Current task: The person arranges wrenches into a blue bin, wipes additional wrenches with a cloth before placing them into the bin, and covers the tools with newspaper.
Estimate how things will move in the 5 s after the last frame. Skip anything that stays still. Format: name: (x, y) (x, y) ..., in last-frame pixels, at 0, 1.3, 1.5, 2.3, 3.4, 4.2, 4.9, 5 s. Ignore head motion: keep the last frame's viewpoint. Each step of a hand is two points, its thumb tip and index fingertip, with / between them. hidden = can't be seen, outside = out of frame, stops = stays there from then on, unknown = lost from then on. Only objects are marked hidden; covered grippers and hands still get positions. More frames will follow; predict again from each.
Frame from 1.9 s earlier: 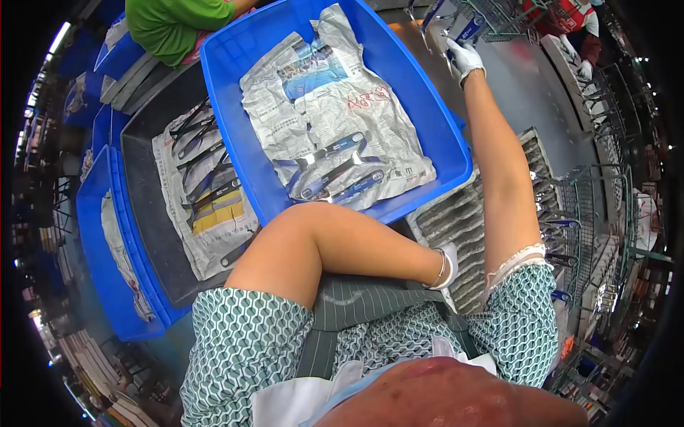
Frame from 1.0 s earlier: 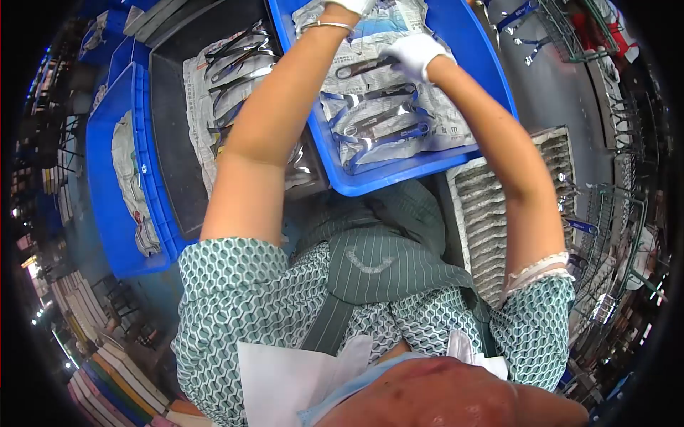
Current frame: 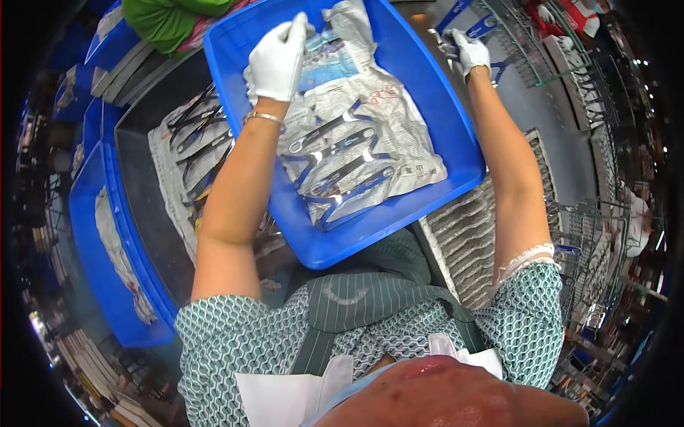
blue and silver wrench: (476, 30) (331, 89) stops
blue and silver wrench: (453, 15) (453, 15) (466, 38) (314, 35) (325, 83) (342, 68) stops
blue and silver wrench: hidden hidden hidden (518, 96) (518, 96) (535, 98) (531, 155) (532, 174)
left hand: (302, 17)/(311, 30) (287, 16)/(295, 25) (300, 20)/(299, 26) (238, 21)/(242, 6) (308, 32)/(302, 39) (321, 52)/(316, 59) (369, 40)/(366, 39) (478, 93)/(473, 87)
right hand: (452, 28)/(446, 31) (395, 33)/(387, 32) (465, 31)/(466, 34) (323, 41)/(324, 37) (354, 86)/(356, 75) (528, 111)/(525, 111) (534, 155)/(528, 152) (540, 169)/(535, 167)

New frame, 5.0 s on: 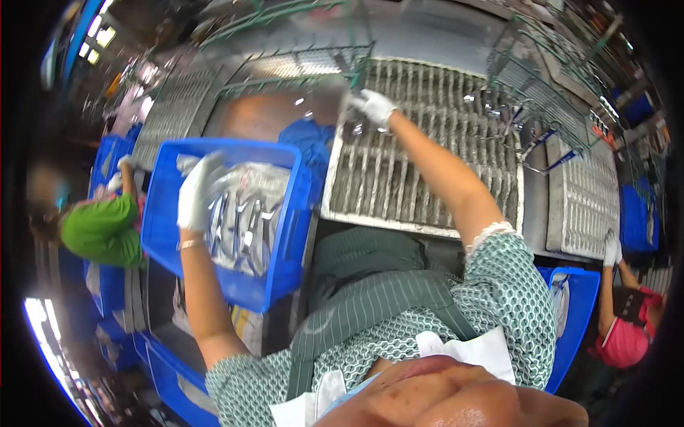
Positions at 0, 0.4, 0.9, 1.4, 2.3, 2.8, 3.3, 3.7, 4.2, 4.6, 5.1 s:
blue and silver wrench: (299, 85) (320, 104) hidden hidden (344, 166) (330, 196) (333, 220) (330, 211) (375, 218) (289, 179) (170, 187)
blue and silver wrench: (356, 107) (373, 126) (374, 144) (385, 144) (377, 156) (344, 189) (352, 211) (352, 207) (378, 221) (301, 178) (176, 199)
blue cloth: (308, 141) (308, 141) (308, 141) (308, 141) (308, 141) (308, 141) (298, 135) (369, 124) (390, 181) (401, 152) (405, 149)
green wire rack: (294, 53) (301, 68) (305, 70) (321, 74) (310, 70) stops
left hand: (209, 165)/(218, 155) (320, 100)/(316, 100) (323, 108)/(323, 89) (350, 87)/(352, 82) (359, 171)/(380, 176) (346, 201)/(359, 204) (352, 230)/(364, 227) (358, 224)/(366, 223) (387, 239)/(390, 236) (307, 230)/(318, 228) (180, 203)/(184, 209)
right hand: (349, 99)/(350, 101) (366, 121)/(365, 129) (367, 137)/(364, 144) (377, 140)/(371, 149) (380, 167)/(380, 150) (327, 152)/(322, 148) (305, 141)/(307, 141) (404, 125)/(401, 116) (366, 204)/(374, 195) (401, 149)/(402, 140) (364, 212)/(362, 207)

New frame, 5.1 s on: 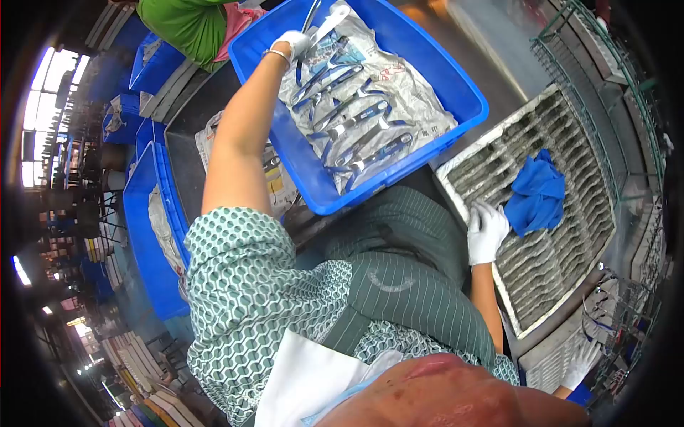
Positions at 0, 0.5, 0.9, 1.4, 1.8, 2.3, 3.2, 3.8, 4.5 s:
blue and silver wrench: (311, 21) (322, 50) (315, 54) stops
blue and silver wrench: (310, 35) (303, 49) (304, 32) (289, 49) (283, 57) (283, 65) (335, 29) (315, 39) (290, 53)
left hand: (312, 42)/(310, 50) (306, 59)/(298, 61) (298, 41)/(295, 44) (295, 37)/(301, 32) (299, 39)/(301, 36) (283, 44)/(290, 40) (354, 28)/(346, 23) (398, 22)/(390, 14) (441, 132)/(435, 121)
right hand: (475, 209)/(478, 205) (470, 206)/(472, 202) (469, 206)/(471, 202) (468, 204)/(470, 200) (469, 203)/(470, 199) (468, 204)/(471, 200) (475, 211)/(472, 210) (469, 217)/(467, 215) (466, 211)/(467, 209)

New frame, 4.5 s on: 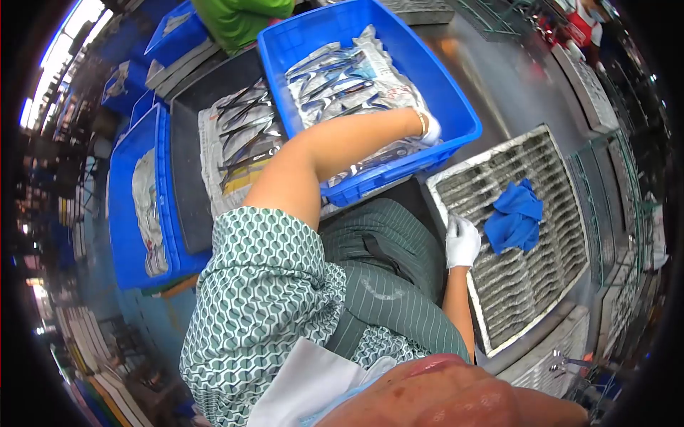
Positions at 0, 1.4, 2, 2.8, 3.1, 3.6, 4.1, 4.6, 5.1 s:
white glove: hidden (485, 248) (487, 203) (483, 205) (483, 205) (485, 204) (479, 205) stops
left hand: (440, 147)/(434, 139) (515, 203)/(506, 201) (512, 133)/(507, 144) (517, 148)/(509, 153) (518, 147)/(504, 153) (519, 147)/(507, 155) (513, 148)/(506, 161) (512, 149)/(509, 163) (517, 152)/(505, 161)
right hand: (455, 219)/(455, 218) (490, 215)/(497, 213) (533, 268)/(549, 249) (564, 390)/(596, 372) (558, 402)/(592, 383) (561, 399)/(594, 383) (567, 397)/(600, 382) (570, 396)/(604, 379) (568, 400)/(602, 386)

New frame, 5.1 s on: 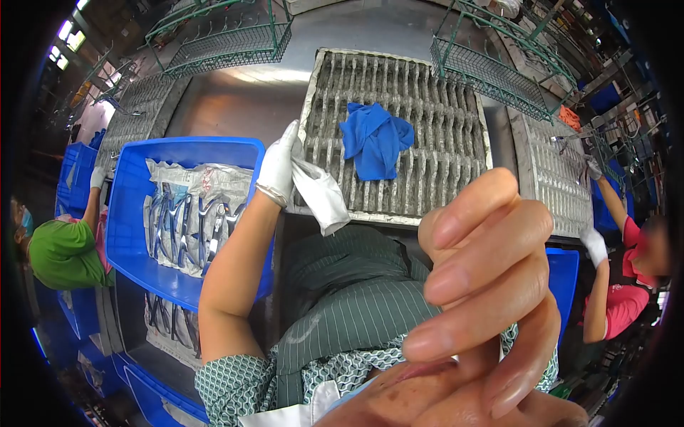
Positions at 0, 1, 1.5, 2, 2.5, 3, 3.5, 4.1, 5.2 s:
white glove: (322, 195) (321, 196) (321, 195) (321, 195) (316, 199) (291, 154) (303, 177) (320, 192) (320, 187)
left hand: (294, 122)/(294, 142) (297, 123)/(291, 146) (297, 121)/(295, 144) (296, 121)/(291, 146) (297, 121)/(314, 124) (298, 129)/(307, 138) (292, 124)/(302, 131) (291, 125)/(305, 141) (293, 121)/(299, 153)
right hand: (495, 389)/(495, 417) (481, 413)/outside (457, 389)/(440, 397) (395, 368)/(393, 357) (538, 339)/(514, 325) (568, 355)/(553, 347) (546, 364)/(515, 356) (348, 382)/(339, 376) (277, 402)/(230, 411)

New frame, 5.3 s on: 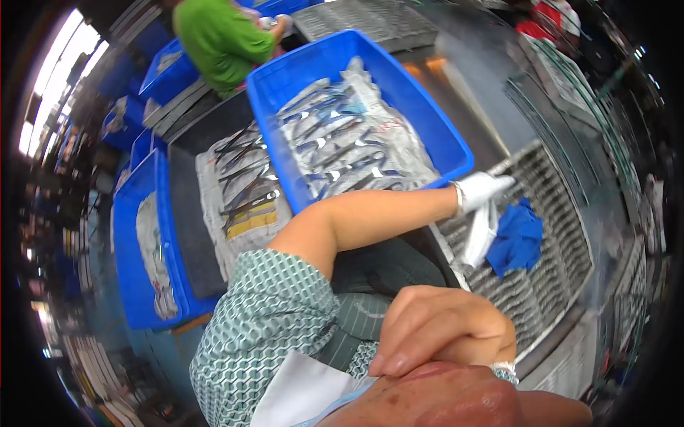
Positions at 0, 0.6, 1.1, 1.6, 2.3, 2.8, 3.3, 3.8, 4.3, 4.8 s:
left hand: (512, 181)/(496, 202) (512, 180)/(496, 198) (511, 180)/(501, 192) (512, 179)/(496, 189) (513, 181)/(509, 194) (514, 178)/(494, 191) stops
right hand: (439, 378)/(382, 360) (461, 353)/(472, 348) (497, 370)/(505, 362) (502, 358)/(508, 353) (481, 340)/(489, 341) (352, 329)/(363, 315) (354, 316)/(366, 304) (352, 271)/(348, 249) (346, 281)/(340, 236) (347, 278)/(340, 244)

